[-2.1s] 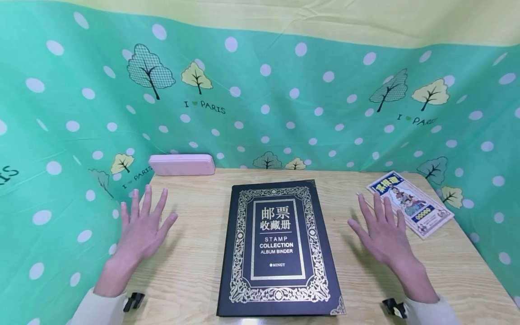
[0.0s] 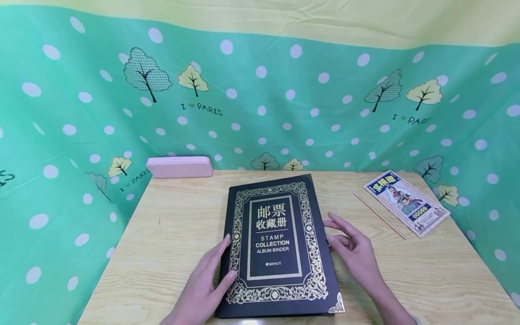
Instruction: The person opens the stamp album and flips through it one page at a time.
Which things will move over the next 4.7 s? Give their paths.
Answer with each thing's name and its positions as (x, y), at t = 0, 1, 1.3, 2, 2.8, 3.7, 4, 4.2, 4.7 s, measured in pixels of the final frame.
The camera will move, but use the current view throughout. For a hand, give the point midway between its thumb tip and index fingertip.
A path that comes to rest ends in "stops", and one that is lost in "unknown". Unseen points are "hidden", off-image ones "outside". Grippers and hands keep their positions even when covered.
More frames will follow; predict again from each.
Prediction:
black stamp album binder: (276, 244) (269, 240) (267, 240) (267, 241) (261, 249) (229, 248) (222, 249) (218, 249) (216, 251)
left hand: (228, 254) (250, 234) (298, 239) (307, 252) (261, 236) (141, 227) (105, 230) (86, 236) (88, 253)
right hand: (328, 227) (325, 215) (328, 215) (300, 225) (296, 256) unknown

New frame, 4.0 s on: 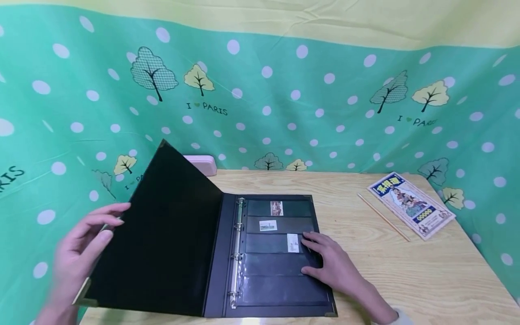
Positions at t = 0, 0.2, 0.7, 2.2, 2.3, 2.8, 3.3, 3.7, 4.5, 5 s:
left hand: (111, 227) (93, 233) (94, 249) (179, 254) (185, 252) (217, 259) (219, 261) unknown

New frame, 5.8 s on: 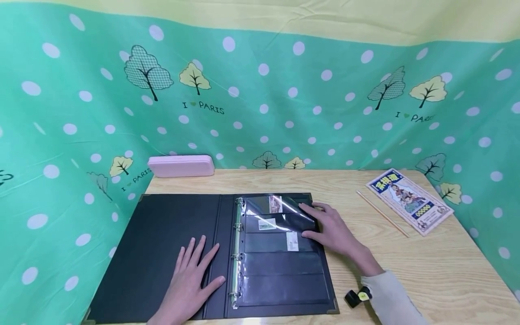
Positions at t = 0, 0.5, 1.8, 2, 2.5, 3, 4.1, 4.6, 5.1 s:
right hand: (299, 220) (302, 215) (307, 203) (303, 210) (297, 211) (290, 215) (269, 242) (266, 248) (286, 245)

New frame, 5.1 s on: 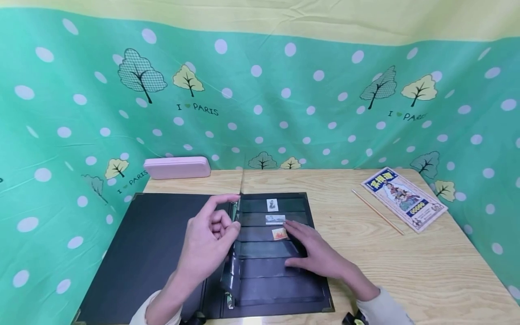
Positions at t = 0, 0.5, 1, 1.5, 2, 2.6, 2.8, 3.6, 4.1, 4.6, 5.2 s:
left hand: (235, 213) (224, 213) (196, 210) (151, 227) (144, 247) (146, 253) (145, 252) (209, 252) (220, 258) stops
right hand: (281, 244) (287, 243) (287, 243) (287, 243) (286, 243) (286, 243) (287, 243) (287, 243) (288, 236) (290, 228) (295, 221)

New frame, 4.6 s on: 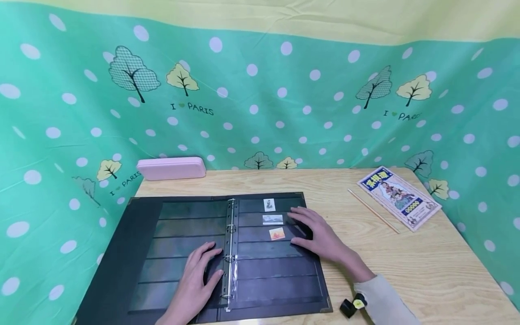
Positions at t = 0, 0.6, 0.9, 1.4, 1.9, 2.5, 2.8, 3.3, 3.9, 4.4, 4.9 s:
left hand: (218, 262) (218, 262) (218, 262) (218, 262) (218, 262) (218, 262) (219, 261) (218, 261) (218, 262) (212, 249) (261, 243)
right hand: (287, 229) (292, 221) (292, 222) (291, 224) (290, 226) (291, 225) (292, 223) (302, 211) (303, 209) (302, 210) (296, 214)

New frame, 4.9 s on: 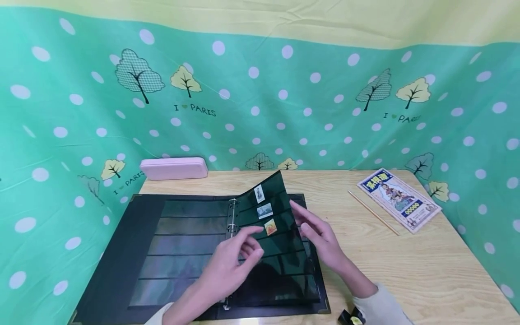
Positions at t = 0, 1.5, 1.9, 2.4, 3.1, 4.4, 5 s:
left hand: (261, 241) (246, 215) (214, 205) (164, 197) (130, 231) (147, 241) (223, 246)
right hand: (296, 214) (279, 248) (282, 251) unknown

